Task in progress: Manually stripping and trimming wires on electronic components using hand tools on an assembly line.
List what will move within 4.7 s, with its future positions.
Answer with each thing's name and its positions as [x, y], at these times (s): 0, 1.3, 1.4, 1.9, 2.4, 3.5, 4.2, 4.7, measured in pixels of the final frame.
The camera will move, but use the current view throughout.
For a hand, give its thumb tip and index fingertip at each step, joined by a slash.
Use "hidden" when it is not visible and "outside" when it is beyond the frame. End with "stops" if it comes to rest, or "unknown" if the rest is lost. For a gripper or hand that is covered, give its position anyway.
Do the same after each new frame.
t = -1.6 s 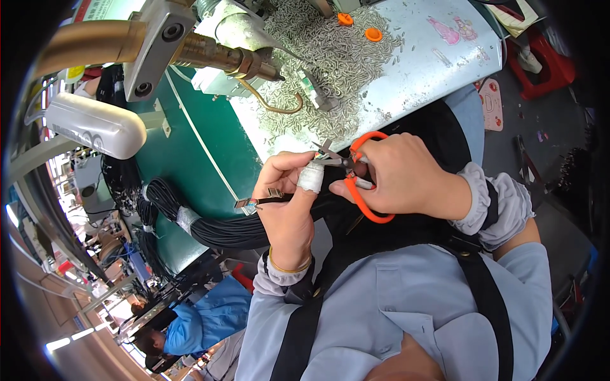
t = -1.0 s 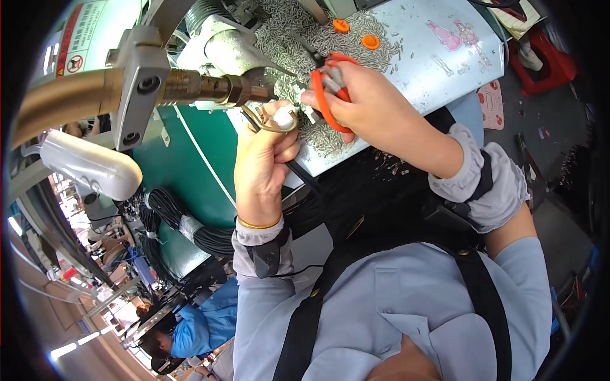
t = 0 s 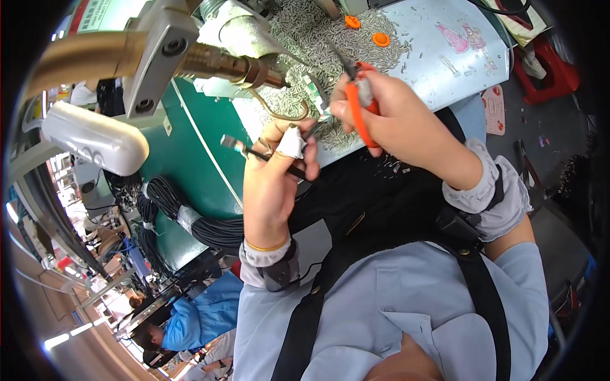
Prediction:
orange-handled scissors: [356, 93] [375, 182] [379, 193] [394, 163] [369, 172] [327, 80] [364, 115] [364, 126]
black cables with metal plugs: [267, 158] [285, 170] [284, 172] [293, 192] [281, 186] [296, 164] [261, 158] [262, 173]
left hand: [309, 136]/[306, 126] [329, 172]/[325, 162] [332, 173]/[325, 161] [334, 175]/[325, 161] [326, 174]/[321, 161] [289, 106]/[285, 112] [299, 156]/[302, 140] [303, 168]/[304, 151]
right hand: [338, 105]/[346, 102] [356, 162]/[349, 155] [357, 164]/[347, 157] [355, 167]/[358, 159] [360, 177]/[383, 170] [314, 91]/[330, 93] [327, 132]/[332, 134] [331, 143]/[338, 160]

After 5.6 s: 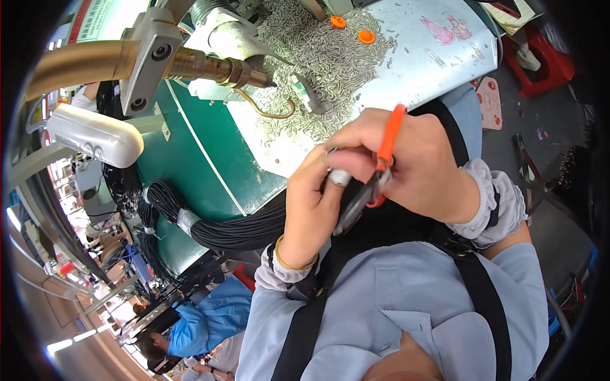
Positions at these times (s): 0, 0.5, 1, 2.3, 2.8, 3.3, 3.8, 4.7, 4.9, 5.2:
orange-handled scissors: [381, 167] [364, 155] [371, 183] [382, 151] [359, 170] [323, 78] [319, 79] [368, 164] [419, 118] [428, 19]
black cables with metal plugs: [330, 164] [320, 163] [318, 163] [327, 160] [324, 147] [298, 162] [294, 162] [312, 172] hidden hidden
left hand: [339, 167]/[345, 158] [318, 174]/[314, 154] [325, 174]/[306, 146] [325, 177]/[314, 157] [311, 154]/[305, 144] [284, 105]/[287, 104] [282, 109]/[279, 111] [291, 185]/[287, 165] [207, 183]/[182, 187] [198, 197]/[176, 218]
right hand: [350, 138]/[357, 129] [344, 167]/[346, 158] [356, 161]/[336, 150] [341, 157]/[339, 157] [345, 176]/[367, 170] [310, 89]/[323, 90] [311, 89]/[326, 91] [338, 165]/[338, 165] [404, 119]/[392, 98] [441, 26]/[436, 15]

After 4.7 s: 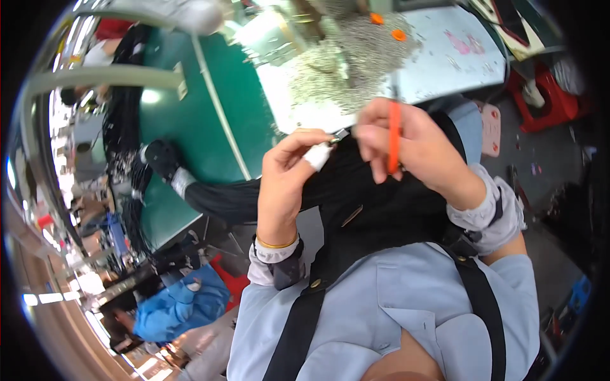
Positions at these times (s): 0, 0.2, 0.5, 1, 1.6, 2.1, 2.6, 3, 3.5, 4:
orange-handled scissors: [394, 133] [440, 104] [453, 37] [448, 40] stops
large taped bundle of black cables: [184, 183] [184, 183] [188, 173] [206, 206] [161, 336] [218, 182] [307, 227] [364, 203] [308, 223] [301, 161]
left hand: [310, 148]/[309, 129] [214, 145]/[188, 143] [197, 164]/[168, 183] [215, 200]/[211, 198] [207, 314]/[209, 297] [188, 229]/[209, 198] [158, 219]/[148, 171] [134, 218]/[132, 184] [51, 135]/[51, 129] [167, 20]/[139, 32]
right hand: [367, 128]/[363, 133] [426, 105]/[417, 87] [462, 45]/[460, 35] [467, 64]/[463, 51] [166, 205]/[194, 228] [140, 194]/[137, 229] [159, 221]/[175, 275] [199, 234]/[203, 293] [247, 170]/[235, 216] [248, 131]/[223, 175]

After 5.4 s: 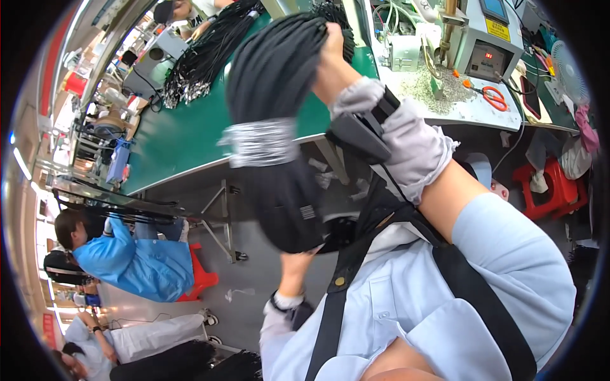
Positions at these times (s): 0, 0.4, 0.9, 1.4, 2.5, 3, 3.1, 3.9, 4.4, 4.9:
large taped bundle of black cables: [265, 141] [181, 131] [191, 82] [273, 116] [282, 120] [278, 87] [278, 90] [275, 95] [278, 97] [293, 75]
left hand: [318, 242]/[306, 226] [179, 269]/[159, 265] [100, 189]/[75, 187] [180, 80]/[175, 83] [235, 59]/[226, 53] [333, 84]/[333, 76] [342, 86]/[340, 76] [327, 79]/[320, 54] [323, 115]/[318, 82] [296, 75]/[279, 53]
right hand: [313, 29]/[289, 35] [311, 107]/[303, 128] [295, 105]/[306, 110] [284, 121]/[296, 105] [301, 132]/[295, 105] [320, 148]/[311, 133] [339, 163]/[328, 153] [365, 144]/[359, 134] [353, 113]/[352, 106] [336, 59]/[307, 65]

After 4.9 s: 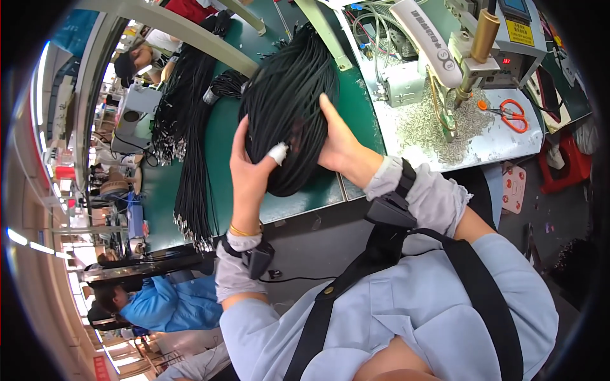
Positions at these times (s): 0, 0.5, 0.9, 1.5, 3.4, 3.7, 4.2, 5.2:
large taped bundle of black cables: [276, 138] [276, 142] [286, 144] [274, 174] [270, 155] stops
handful of black cables with metal plugs: hidden hidden hidden hidden [331, 73] [312, 89] [216, 82] [200, 213]
left hand: [280, 146]/[252, 115] [257, 143]/[233, 111] [305, 155]/[273, 108] [314, 196]/[321, 179] [351, 95]/[346, 89] [307, 95]/[307, 76] [216, 87]/[233, 77] [184, 204]/[185, 197]
right hand: [323, 99]/[290, 113] [315, 128]/[309, 136] [322, 136]/[317, 141] [345, 157]/[349, 171] [351, 136]/[347, 142] [317, 153]/[309, 145] [302, 142]/[293, 123] [249, 187]/[247, 173]

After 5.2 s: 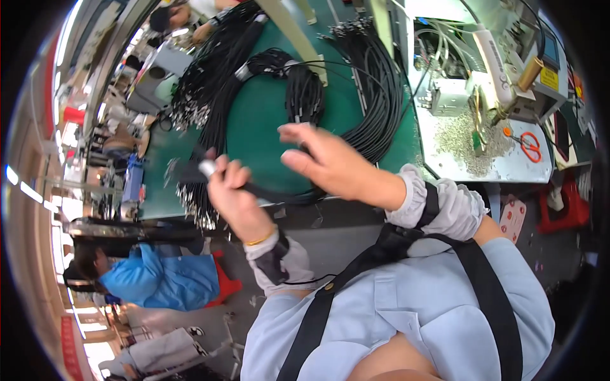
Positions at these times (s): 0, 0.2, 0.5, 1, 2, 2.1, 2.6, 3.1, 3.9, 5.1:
orange-handled scissors: [526, 145] [526, 145] [526, 145] [526, 145] [526, 145] [526, 145] [526, 145] [522, 145] [495, 213] [491, 192]
handful of black cables with metal plugs: [224, 176] [268, 168] [296, 147] [382, 150] [392, 169] [397, 168] [427, 171] [504, 221] hidden [460, 173]
left hand: [209, 164]/[213, 156] [235, 136]/[241, 126] [281, 112]/[284, 101] [383, 150]/[384, 133] [416, 173]/[414, 151] [430, 176]/[428, 152] [449, 187]/[454, 173] [503, 226]/[513, 220] [480, 203]/[484, 194] [473, 181]/[470, 176]
right hand: [296, 155]/[295, 141] [305, 204]/[311, 195] [361, 193]/[353, 193] [409, 169]/[398, 170] [429, 185]/[411, 183] [424, 192]/[407, 189] [482, 217]/[477, 219] [532, 155]/[529, 141] [489, 210]/[491, 174] [483, 183]/[482, 190]

